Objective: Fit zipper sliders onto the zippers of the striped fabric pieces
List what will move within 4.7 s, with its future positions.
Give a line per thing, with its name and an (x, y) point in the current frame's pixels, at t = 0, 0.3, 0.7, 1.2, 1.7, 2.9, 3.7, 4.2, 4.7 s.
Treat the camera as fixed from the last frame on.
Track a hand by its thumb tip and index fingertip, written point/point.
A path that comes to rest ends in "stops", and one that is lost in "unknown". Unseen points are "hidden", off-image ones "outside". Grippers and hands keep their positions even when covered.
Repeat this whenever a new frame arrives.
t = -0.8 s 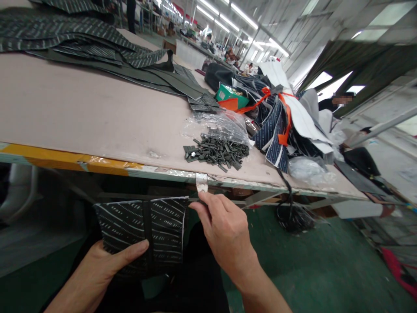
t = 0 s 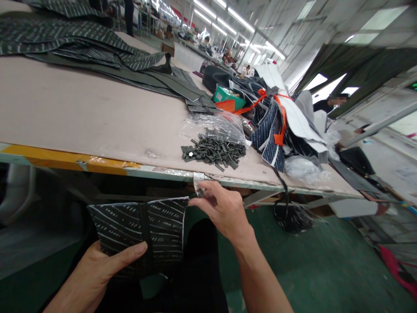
dark striped fabric piece with zipper: (145, 235) (150, 248) (185, 251) (195, 240) (188, 242) (188, 229) (191, 223) (192, 222) (199, 194)
left hand: (148, 237)/(147, 231) (162, 262)/(159, 248) (191, 237)/(186, 233) (200, 223)/(195, 221) (198, 206)/(188, 228) (200, 198)/(192, 216) (204, 196)/(196, 211) (187, 222)/(182, 236) (194, 181)/(190, 190)
right hand: (189, 201)/(197, 187) (192, 239)/(199, 206) (195, 229)/(191, 226) (207, 228)/(206, 224) (213, 212)/(213, 225) (206, 199)/(206, 211) (204, 194)/(208, 208) (204, 217)/(198, 213) (213, 177)/(208, 178)

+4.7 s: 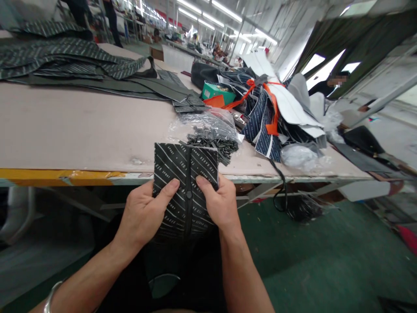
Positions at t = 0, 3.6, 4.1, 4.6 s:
dark striped fabric piece with zipper: hidden (143, 253) (159, 260) (158, 256)
small dark zipper slider: hidden (173, 163) (185, 200) (187, 197)
left hand: (180, 184)/(178, 193) (140, 260)/(149, 255) (158, 249)/(160, 248) (157, 245)/(162, 237)
right hand: (200, 178)/(195, 179) (181, 165)/(177, 168) (191, 202)/(184, 201) (188, 203)/(185, 200)

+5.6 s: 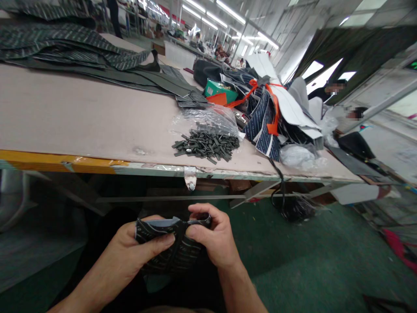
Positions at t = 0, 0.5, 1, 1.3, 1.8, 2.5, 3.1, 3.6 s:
dark striped fabric piece with zipper: (175, 246) (180, 244) (179, 239) (173, 238) (178, 229) (178, 223) (179, 219) (180, 216)
left hand: (177, 234)/(175, 237) (187, 232)/(181, 235) (184, 224)/(181, 221) (181, 212)/(177, 224) (185, 195)/(175, 211) (187, 196)/(177, 206) (189, 194)/(179, 203) (191, 192)/(179, 205)
right hand: (184, 233)/(190, 209) (186, 231)/(186, 228) (193, 231)/(190, 227) (202, 223)/(199, 224) (204, 196)/(206, 212) (201, 193)/(202, 202) (200, 191)/(203, 200) (200, 189)/(201, 196)

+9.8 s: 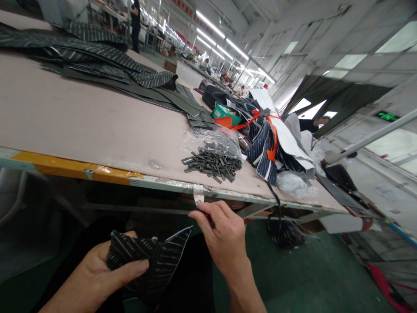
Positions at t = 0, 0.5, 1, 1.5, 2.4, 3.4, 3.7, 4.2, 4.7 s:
dark striped fabric piece with zipper: hidden (162, 265) (180, 260) (188, 252) (190, 246) (191, 237) (191, 237) (191, 234) (195, 229)
right hand: (194, 210)/(194, 210) (203, 230)/(205, 214) (187, 251)/(186, 242) (198, 246)/(198, 241) (209, 217)/(207, 233) (207, 211)/(207, 229) (207, 210)/(208, 227) (207, 209)/(207, 227) (206, 204)/(201, 218)

